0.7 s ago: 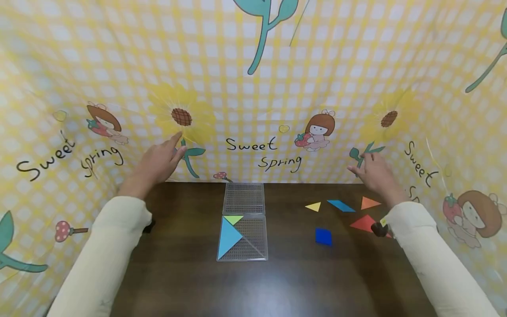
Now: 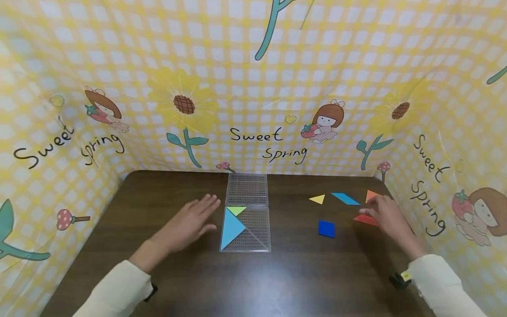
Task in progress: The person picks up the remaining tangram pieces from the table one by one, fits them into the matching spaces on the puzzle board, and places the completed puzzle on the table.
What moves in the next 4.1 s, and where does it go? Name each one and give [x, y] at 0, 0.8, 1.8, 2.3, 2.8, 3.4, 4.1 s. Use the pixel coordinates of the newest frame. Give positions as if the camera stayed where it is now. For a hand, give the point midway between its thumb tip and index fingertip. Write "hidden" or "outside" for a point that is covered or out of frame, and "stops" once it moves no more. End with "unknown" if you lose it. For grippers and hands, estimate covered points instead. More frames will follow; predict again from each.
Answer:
large red triangle piece: [364, 219] [364, 219] [370, 219] [354, 209] [328, 204] [312, 199] [293, 199]
left hand: [210, 212] [227, 241] stops
right hand: [354, 206] [362, 217] [366, 213] [350, 205] [325, 202] [308, 195] [290, 196]

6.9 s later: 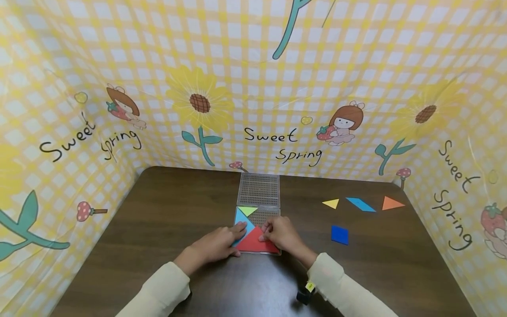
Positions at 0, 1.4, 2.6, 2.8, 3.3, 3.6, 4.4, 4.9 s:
right hand: [253, 234] [251, 234] [253, 231] [253, 231] [265, 220] [289, 212] [331, 211] [347, 202]

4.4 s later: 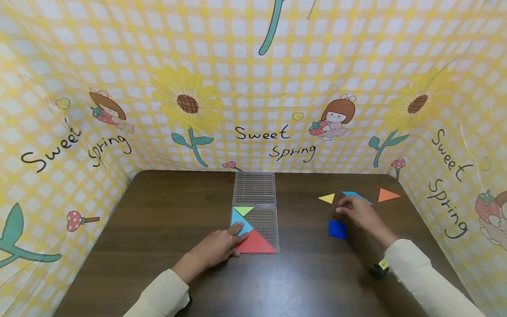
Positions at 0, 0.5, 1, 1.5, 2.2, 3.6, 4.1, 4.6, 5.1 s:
light blue parallelogram piece: [356, 195] [356, 195] [351, 195] [353, 196] [357, 192] [315, 191] [301, 192] [294, 195] [283, 203]
right hand: [327, 207] [343, 197] [343, 197] [348, 197] [347, 186] [308, 186] [295, 186] [287, 188] [276, 193]

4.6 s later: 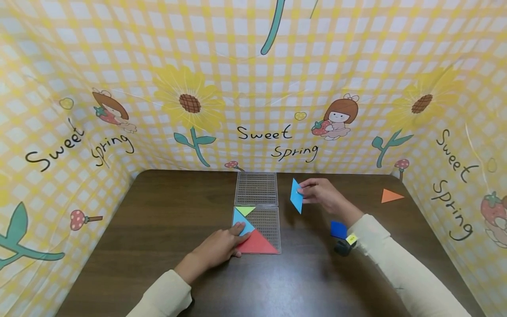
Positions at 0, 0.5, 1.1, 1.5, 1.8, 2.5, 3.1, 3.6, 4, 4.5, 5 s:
light blue parallelogram piece: [296, 195] [285, 203] [275, 221] [274, 229] stops
right hand: [289, 188] [278, 193] [267, 212] [266, 220] [266, 222] [261, 221] [259, 222] [258, 224] [258, 225] [259, 225] [261, 220]

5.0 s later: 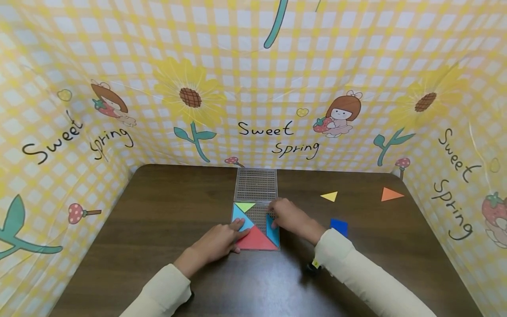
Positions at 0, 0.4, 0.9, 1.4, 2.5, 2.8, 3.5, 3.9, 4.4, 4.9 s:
dark blue square piece: [339, 226] [339, 226] [339, 226] [336, 226] [335, 226] [331, 222] [322, 204] [315, 197] [303, 192] [293, 189]
right hand: [261, 217] [282, 208] [316, 217] [325, 224] [326, 218] [324, 215] [318, 198] [311, 191] [301, 186] [290, 183]

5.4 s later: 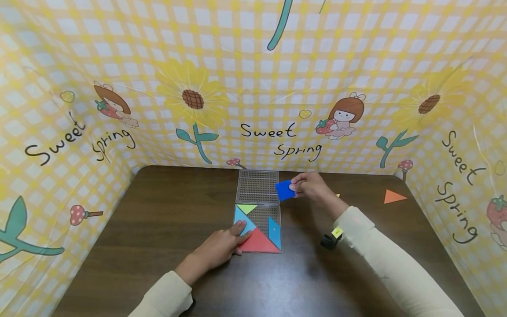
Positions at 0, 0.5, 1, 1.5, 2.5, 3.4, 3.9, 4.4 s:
dark blue square piece: [285, 190] [277, 193] [267, 204] [259, 212] stops
right hand: [282, 184] [273, 186] [263, 197] [254, 204] [250, 207] [251, 208] [250, 210] [254, 202]

